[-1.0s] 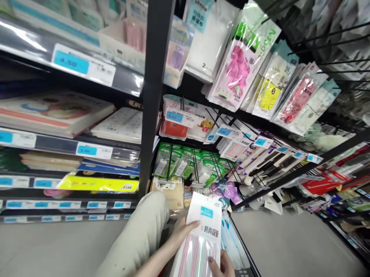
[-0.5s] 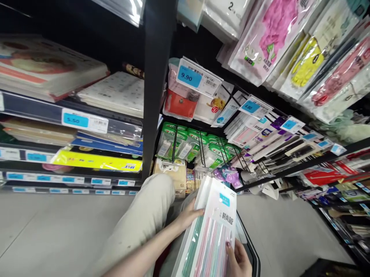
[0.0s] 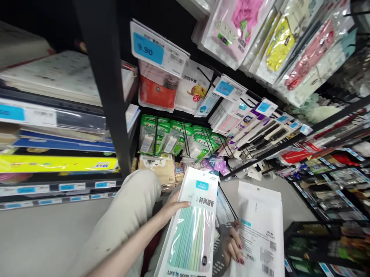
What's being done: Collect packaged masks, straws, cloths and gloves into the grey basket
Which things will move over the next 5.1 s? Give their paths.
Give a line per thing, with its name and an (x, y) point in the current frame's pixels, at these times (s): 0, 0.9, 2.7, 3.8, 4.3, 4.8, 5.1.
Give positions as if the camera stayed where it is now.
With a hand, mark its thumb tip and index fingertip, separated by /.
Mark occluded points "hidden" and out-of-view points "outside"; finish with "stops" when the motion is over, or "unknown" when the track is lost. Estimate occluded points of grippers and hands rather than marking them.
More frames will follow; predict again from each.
pack of pink pastel straws: (260, 232) (254, 241) (196, 216) hidden hidden hidden hidden
pack of green and yellow pastel straws: (190, 227) (181, 225) (167, 214) (201, 217) (229, 233) (259, 250) (223, 220)
pack of mint green straws: hidden hidden hidden (169, 216) (175, 221) stops
left hand: (190, 204)/(192, 191) (186, 199)/(186, 189) (171, 193)/(173, 182) (179, 188)/(180, 181) (180, 191)/(180, 180) (180, 191)/(179, 183) (180, 191)/(179, 183)
right hand: (250, 228)/(231, 225) (262, 237)/(254, 233) (193, 224)/(191, 219) (214, 215)/(215, 214) unknown

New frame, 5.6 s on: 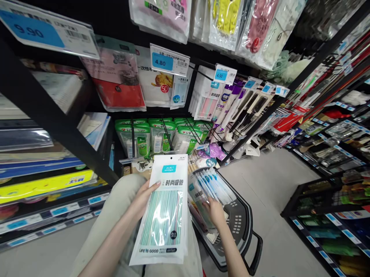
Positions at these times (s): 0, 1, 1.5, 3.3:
pack of mint green straws: (164, 210) (164, 210) (163, 210) (243, 209)

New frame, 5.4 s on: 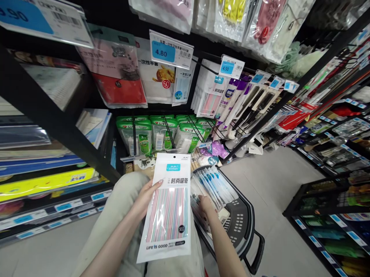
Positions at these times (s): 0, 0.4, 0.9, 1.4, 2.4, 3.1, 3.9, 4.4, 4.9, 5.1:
pack of red and blue striped straws: (168, 208) (167, 206) (167, 208) (167, 208) (168, 207) (168, 207) (188, 212) (189, 218) stops
left hand: (165, 181)/(166, 176) (165, 181)/(166, 177) (165, 181)/(167, 177) (165, 181)/(167, 176) (164, 181)/(167, 176) (163, 180)/(166, 176) (178, 205)/(179, 176) (183, 206)/(185, 189) stops
right hand: (196, 201)/(199, 200) (206, 211)/(205, 210) unknown

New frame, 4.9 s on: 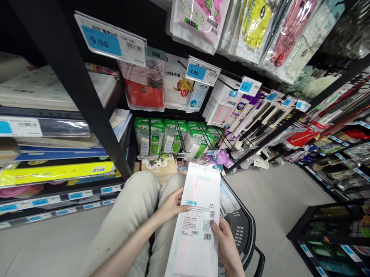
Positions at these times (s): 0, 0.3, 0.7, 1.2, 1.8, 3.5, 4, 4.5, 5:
pack of red and blue striped straws: (198, 222) (198, 222) (197, 221) (198, 219) (198, 218) (169, 170) (181, 169) (173, 170) (165, 174)
left hand: (193, 209)/(194, 196) (193, 208)/(194, 194) (193, 209)/(195, 193) (193, 221)/(197, 203) (192, 219)/(194, 202) (163, 209)/(168, 189) (174, 207)/(177, 186) (167, 196)/(169, 183) (162, 187)/(163, 177)
right hand: (212, 220)/(206, 210) (213, 220)/(207, 211) (209, 224)/(206, 212) (207, 225)/(206, 214) (202, 227)/(201, 217) (163, 199)/(172, 179) unknown

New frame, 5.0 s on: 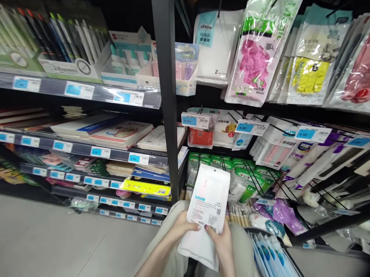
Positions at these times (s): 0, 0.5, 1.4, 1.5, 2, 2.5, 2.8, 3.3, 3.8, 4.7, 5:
pack of red and blue striped straws: (206, 214) (206, 212) (204, 204) (206, 206) (210, 214) (211, 215) (209, 216) stops
left hand: (203, 230)/(204, 217) (200, 225)/(203, 217) (194, 213)/(207, 215) (190, 213)/(205, 217) (202, 224)/(203, 217) (203, 224)/(205, 220) (204, 227)/(204, 221) stops
right hand: (207, 224)/(214, 212) (209, 224)/(210, 219) (204, 221)/(207, 209) (203, 220)/(212, 207) (217, 225)/(218, 217) (216, 226)/(217, 220) (212, 227)/(216, 219) (211, 227)/(216, 219) (211, 225)/(220, 215) (211, 226)/(219, 215) (213, 227)/(217, 216)

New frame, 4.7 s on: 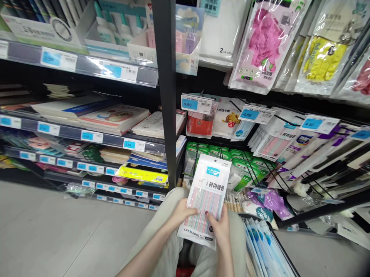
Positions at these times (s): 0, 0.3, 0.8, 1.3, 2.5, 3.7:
left hand: (200, 211)/(200, 206) (199, 212)/(202, 204) (201, 211)/(202, 204) (201, 211)/(202, 205) (205, 213)/(199, 191) (202, 214)/(205, 203)
right hand: (208, 211)/(216, 202) (210, 212)/(214, 202) (210, 211)/(211, 205) (212, 210)/(211, 207) (213, 207)/(213, 205) (209, 215)/(209, 209)

